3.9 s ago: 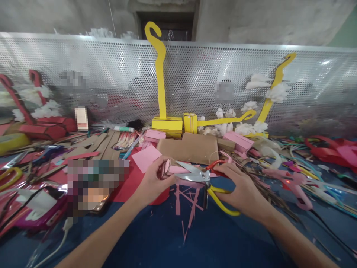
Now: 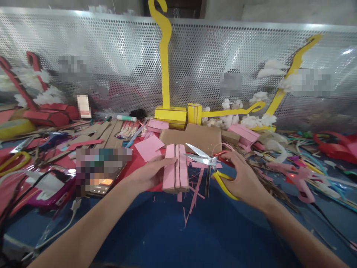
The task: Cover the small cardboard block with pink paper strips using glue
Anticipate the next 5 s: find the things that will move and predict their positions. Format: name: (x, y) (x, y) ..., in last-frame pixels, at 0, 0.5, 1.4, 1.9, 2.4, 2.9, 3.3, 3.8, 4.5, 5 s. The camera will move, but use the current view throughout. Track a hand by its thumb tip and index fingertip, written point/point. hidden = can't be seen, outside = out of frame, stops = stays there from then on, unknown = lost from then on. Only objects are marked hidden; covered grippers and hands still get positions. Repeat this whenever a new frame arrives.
small cardboard block with pink strips: (176, 168) (178, 157) (175, 155) (175, 156) (176, 156) (176, 158) (179, 160) (179, 160) (171, 151) (164, 146)
scissors with red and yellow handles: (213, 162) (206, 163) (202, 163) (202, 163) (203, 162) (202, 162) (200, 163) (202, 163) (212, 155) (209, 160)
left hand: (178, 159)/(177, 157) (176, 154)/(175, 145) (176, 154)/(169, 143) (176, 154)/(169, 144) (177, 155)/(170, 144) (178, 157)/(173, 144) (182, 161)/(174, 143) (181, 161)/(173, 142) (170, 150)/(166, 142) (163, 145)/(157, 143)
right hand: (214, 173)/(219, 159) (212, 174)/(211, 160) (209, 175)/(208, 161) (210, 174)/(208, 162) (209, 173)/(209, 161) (208, 174)/(209, 162) (206, 174)/(206, 163) (208, 173)/(206, 164) (214, 169)/(216, 156) (213, 173)/(215, 159)

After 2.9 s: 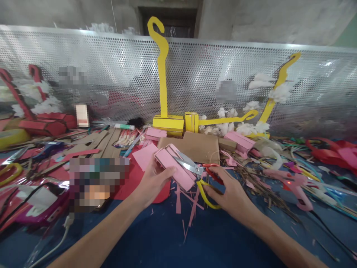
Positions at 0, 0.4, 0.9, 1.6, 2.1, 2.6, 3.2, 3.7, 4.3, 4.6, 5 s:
small cardboard block with pink strips: (175, 167) (177, 170) (177, 170) (169, 161) (163, 156) (164, 158) stops
scissors with red and yellow handles: (200, 171) (199, 172) (200, 172) (210, 164) (207, 169) (202, 173) (203, 172) (204, 172) (205, 172) (210, 166) (206, 172)
left hand: (176, 166)/(171, 153) (180, 171)/(172, 153) (180, 171)/(171, 151) (168, 159)/(164, 152) (161, 155)/(155, 152) (164, 157)/(157, 150) (163, 156)/(155, 145) (163, 157)/(155, 146) (163, 156)/(155, 147) (164, 157)/(155, 147) (167, 158)/(157, 145)
right hand: (206, 184)/(207, 171) (204, 184)/(204, 172) (206, 182)/(204, 173) (212, 178)/(213, 165) (211, 182)/(213, 168) (209, 184)/(209, 172) (211, 182)/(211, 171) (211, 182)/(211, 173) (212, 180)/(213, 170) (212, 176)/(217, 165) (213, 180)/(214, 168)

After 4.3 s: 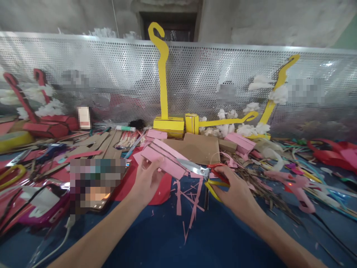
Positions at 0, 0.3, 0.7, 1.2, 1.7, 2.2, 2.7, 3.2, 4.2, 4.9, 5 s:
small cardboard block with pink strips: (165, 159) (164, 158) (166, 160) (155, 154) (157, 156) (186, 175) (180, 169) (192, 185) (176, 171) (143, 152) (139, 151)
scissors with red and yellow handles: (205, 173) (210, 167) (206, 173) (209, 170) (205, 177) (211, 182) (211, 182) (211, 182) (211, 182) (206, 183) (204, 182)
left hand: (163, 158)/(156, 148) (164, 158)/(156, 148) (167, 160)/(158, 146) (156, 154)/(150, 149) (152, 152)/(153, 148) (181, 167)/(180, 158) (175, 162)/(176, 160) (190, 179)/(189, 165) (172, 163)/(179, 166) (139, 145)/(149, 143) (135, 143)/(146, 140)
right hand: (213, 181)/(213, 172) (212, 177)/(217, 167) (213, 181)/(214, 169) (218, 180)/(217, 167) (213, 184)/(212, 174) (200, 197)/(194, 173) (215, 174)/(210, 178) (200, 196)/(203, 188) (209, 183)/(214, 197) (210, 180)/(207, 178) (210, 186)/(205, 177)

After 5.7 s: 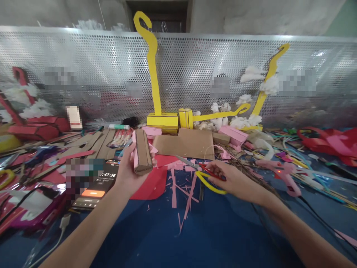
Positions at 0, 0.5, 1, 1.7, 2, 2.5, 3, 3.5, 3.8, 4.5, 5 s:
small cardboard block with pink strips: (142, 152) (152, 156) (162, 163) (162, 161) (165, 164) (171, 174) (183, 180) (180, 182) (179, 182) (179, 182) (177, 178)
scissors with red and yellow handles: (198, 168) (190, 178) stops
pink paper strip: hidden (207, 169) (210, 163) (203, 158) (205, 162) (207, 152) (186, 177) (182, 180) (181, 179) (181, 179) (179, 177)
left hand: (138, 144)/(148, 144) (151, 150)/(157, 150) (163, 156)/(166, 159) (161, 154)/(165, 155) (162, 157)/(168, 157) (170, 164)/(177, 166) (184, 177)/(182, 161) (182, 177)/(181, 160) (182, 178)/(180, 160) (182, 174)/(179, 160) (178, 168)/(178, 163)
right hand: (209, 180)/(206, 172) (211, 168)/(210, 166) (216, 160)/(213, 158) (211, 161)/(211, 161) (210, 163)/(209, 164) (222, 163)/(226, 167) (202, 205)/(197, 211) (196, 210)/(189, 208) (196, 210)/(189, 207) (195, 209)/(187, 205) (194, 211)/(188, 208)

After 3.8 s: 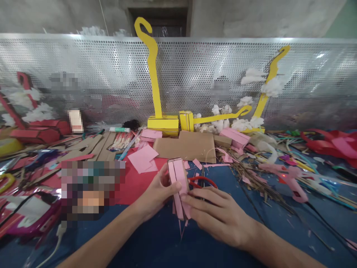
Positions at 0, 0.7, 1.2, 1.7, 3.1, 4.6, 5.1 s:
small cardboard block with pink strips: (180, 188) (179, 187) (177, 183) (178, 185) (153, 165) (165, 173) (167, 179)
pink paper strip: (182, 184) (181, 184) (179, 182) (180, 182) (190, 188) stops
pink hot glue gun: (288, 174) (288, 174) (288, 174) (288, 174) (293, 163) (236, 156) (216, 160)
left hand: (182, 183)/(180, 164) (182, 179)/(179, 164) (179, 173)/(178, 166) (179, 174)/(178, 164) (153, 156)/(162, 154) (164, 163)/(174, 169) (168, 164)/(178, 173)
right hand: (197, 218)/(190, 214) (196, 217)/(188, 212) (195, 218)/(189, 215) (191, 214)/(181, 198) (288, 167)/(296, 180) (230, 163)/(232, 179) (214, 168)/(223, 187)

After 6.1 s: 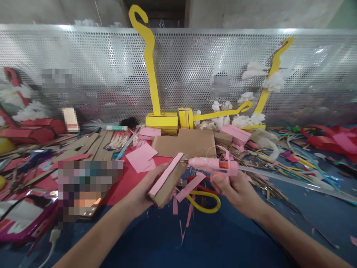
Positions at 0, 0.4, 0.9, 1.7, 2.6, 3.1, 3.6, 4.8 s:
pink hot glue gun: (217, 166) (216, 170) (219, 164) (216, 168) (204, 188) (204, 184) (206, 186) (207, 192)
left hand: (169, 164)/(180, 173) (171, 164)/(180, 171) (170, 164)/(180, 171) (169, 164)/(178, 169) (166, 162)/(175, 166) stops
right hand: (213, 174)/(222, 191) (212, 178)/(220, 195) (215, 173)/(225, 193) (211, 178)/(214, 194) (202, 199)/(191, 202) (201, 197)/(190, 196) (203, 195)/(194, 198) (204, 204)/(191, 203)

